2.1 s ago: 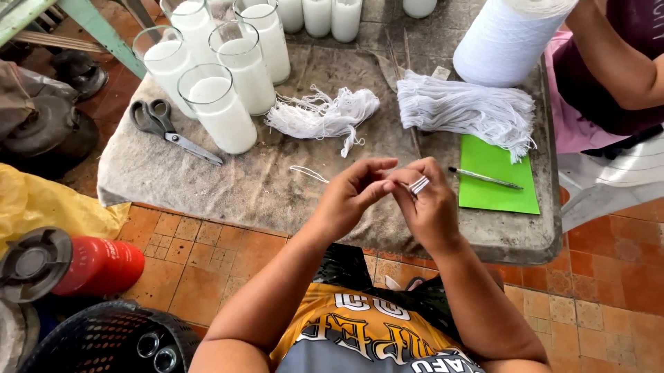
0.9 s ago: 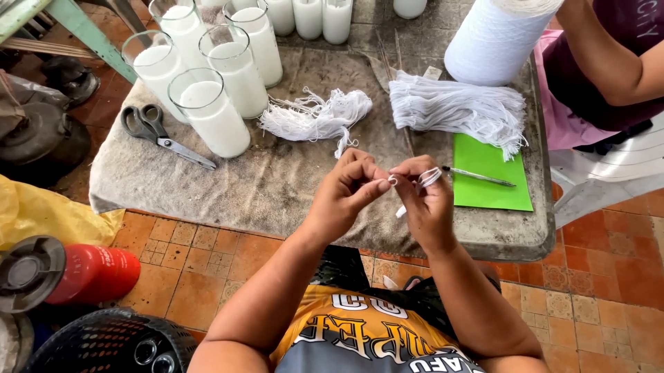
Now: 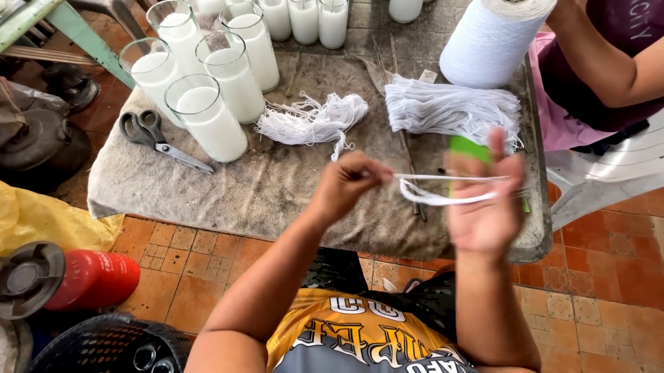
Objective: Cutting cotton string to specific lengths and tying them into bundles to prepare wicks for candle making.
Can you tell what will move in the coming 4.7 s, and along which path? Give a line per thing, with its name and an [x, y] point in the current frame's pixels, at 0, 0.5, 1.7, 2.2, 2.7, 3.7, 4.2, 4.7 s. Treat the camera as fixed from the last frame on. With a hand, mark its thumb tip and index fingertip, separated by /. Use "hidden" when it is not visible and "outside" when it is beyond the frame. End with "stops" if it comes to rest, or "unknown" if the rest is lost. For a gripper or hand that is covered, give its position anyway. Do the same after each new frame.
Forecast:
bunch of knotted white wicks: [456, 199] [462, 187] [435, 192] [439, 217] [444, 217] [483, 200] [432, 208] [449, 205]
white cotton string: hidden hidden [407, 206] [380, 193] [369, 194] [401, 183] [348, 196] [373, 198]
left hand: [393, 179]/[391, 178] [377, 175]/[374, 176] [417, 204]/[422, 174] [327, 195]/[319, 204] [297, 185]/[293, 183] [308, 203]/[303, 200] [395, 195]/[403, 173] [394, 199]/[389, 192]
right hand: [510, 173]/[505, 163] [420, 185]/[423, 168] [406, 192]/[406, 195] [446, 182]/[442, 190] [448, 183]/[442, 190] [486, 171]/[506, 161] [378, 194]/[394, 170] [407, 193]/[432, 160]

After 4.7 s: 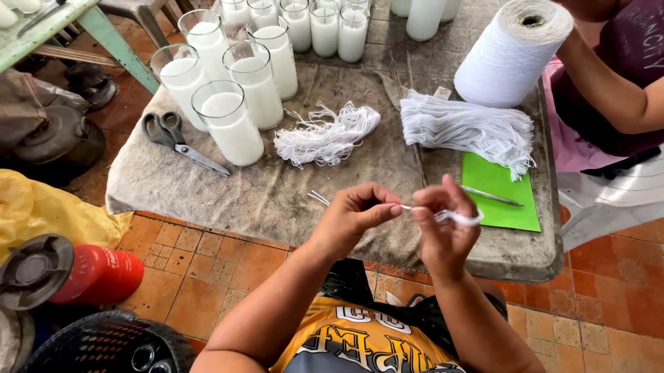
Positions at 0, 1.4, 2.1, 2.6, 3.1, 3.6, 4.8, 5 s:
bunch of knotted white wicks: [459, 218] [448, 214] [415, 220] [550, 230] [458, 208] [448, 213] [456, 232] [456, 230]
white cotton string: [384, 207] [400, 202] [403, 215] [494, 201] hidden hidden hidden hidden
white cotton string: hidden hidden hidden hidden [363, 174] [379, 206] [389, 202] [386, 200]
left hand: [405, 209]/[400, 202] [399, 204]/[394, 201] [405, 206]/[405, 199] [383, 174]/[383, 171] [411, 201]/[408, 200] [397, 213]/[395, 218] [316, 198]/[313, 199] [318, 183]/[312, 182]
right hand: [417, 204]/[444, 173] [407, 210]/[407, 201] [421, 232]/[415, 244] [652, 225]/[613, 228] [422, 217]/[429, 172] [412, 213]/[406, 214] [466, 205]/[460, 201] [457, 207]/[452, 203]

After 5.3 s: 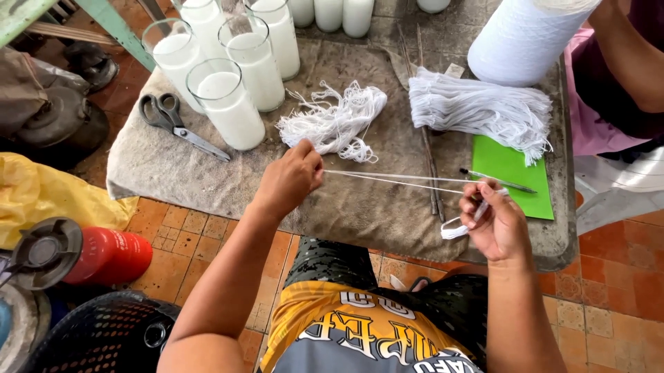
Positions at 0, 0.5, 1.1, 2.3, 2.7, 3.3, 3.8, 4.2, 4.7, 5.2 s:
bunch of knotted white wicks: [473, 216] [438, 217] [448, 225] [460, 212] [433, 214] [566, 230] [476, 211] [441, 219] [470, 224] [477, 228]
white cotton string: [396, 179] [354, 198] [367, 205] [409, 200] [410, 204] [516, 213] hidden hidden hidden hidden
white cotton string: hidden hidden hidden hidden hidden hidden [388, 181] [397, 216] [384, 201] [395, 202]
left hand: [322, 170]/[314, 172] [400, 202]/[410, 185] [397, 214]/[394, 212] [405, 202]/[403, 199] [407, 201]/[406, 196] [365, 127]/[358, 130] [439, 225]/[435, 218] [402, 217]/[402, 214] [318, 180]/[311, 191] [340, 183]/[340, 178]
right hand: [485, 190]/[480, 188] [394, 205]/[399, 205] [406, 213]/[403, 210] [421, 208]/[416, 203] [454, 203]/[439, 233] [632, 221]/outside [447, 221]/[430, 176] [400, 232]/[398, 231] [457, 211]/[454, 219] [468, 204]/[464, 210]

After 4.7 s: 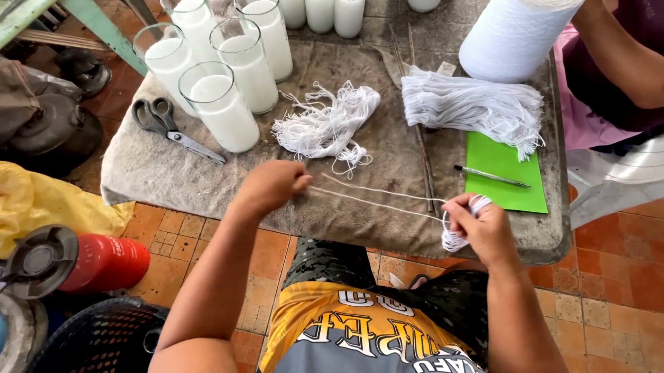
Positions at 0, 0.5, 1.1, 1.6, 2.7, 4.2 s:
bunch of knotted white wicks: [465, 220] [472, 223] [463, 214] [467, 209] [464, 205] [442, 204]
white cotton string: [379, 199] [390, 199] [364, 200] [371, 198] [375, 188] [393, 192]
left hand: [312, 180]/[306, 191] [334, 182]/[335, 177] [299, 187]/[297, 185] [302, 190]/[293, 191] [420, 193]/[421, 181] [390, 192]/[388, 190]
right hand: [451, 207]/[449, 215] [462, 200]/[459, 206] [433, 209]/[435, 210] [451, 195]/[449, 209] [425, 188]/[422, 185] [394, 196]/[399, 195]

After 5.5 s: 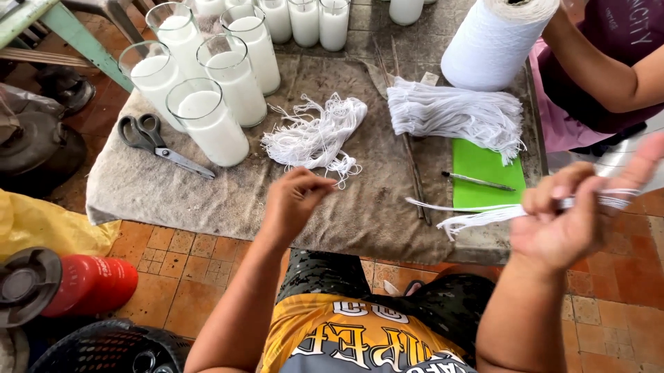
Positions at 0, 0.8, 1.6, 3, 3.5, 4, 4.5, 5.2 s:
bunch of knotted white wicks: [524, 210] [410, 219] [466, 221] [464, 221] [466, 220] [473, 221] [458, 217] [458, 208]
white cotton string: hidden [357, 193] [381, 199] [382, 206] [396, 209] [397, 213] [365, 212] [361, 213]
left hand: [331, 192]/[334, 187] [375, 224]/[373, 222] [317, 189]/[317, 197] [320, 178]/[316, 168] [356, 209]/[357, 212] [346, 206]/[344, 205] [305, 204]/[300, 200] [294, 209]/[286, 210]
right hand: [597, 179]/[658, 149] [373, 234]/[367, 212] [453, 201]/[449, 207] [444, 213]/[442, 212] [441, 205]/[442, 204] [455, 201]/[458, 205] [439, 211]/[436, 220] [441, 207]/[440, 219]

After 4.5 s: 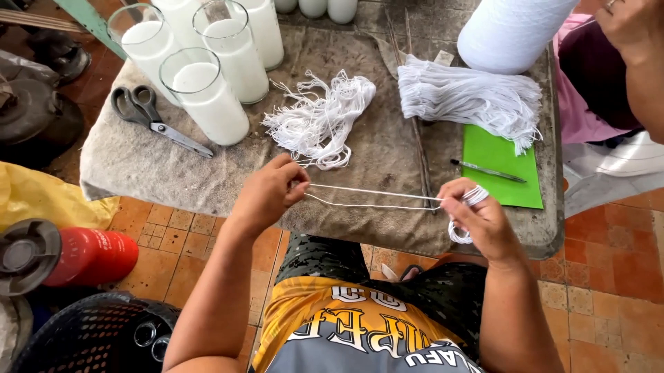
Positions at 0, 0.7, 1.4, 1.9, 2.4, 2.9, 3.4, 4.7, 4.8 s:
bunch of knotted white wicks: [469, 207] [471, 198] [446, 219] [466, 215] [421, 203] [443, 198] [448, 194] [405, 207] [404, 209]
white cotton string: [371, 198] [367, 199] [386, 203] [383, 199] [371, 205] [397, 196] [393, 195] hidden hidden
left hand: [308, 187]/[303, 183] [297, 191]/[288, 192] [391, 197]/[406, 177] [403, 208]/[401, 208] [405, 218]/[405, 216] [396, 200]/[394, 198] [391, 195]/[388, 190] [344, 203]/[340, 198] [353, 212]/[349, 207]
right hand: [450, 201]/[445, 209] [454, 197]/[451, 209] [405, 210]/[412, 209] [421, 205]/[421, 201] [399, 211]/[391, 207] [409, 190]/[404, 188] [415, 193]/[409, 199] [357, 215]/[362, 198] [354, 213]/[358, 204]

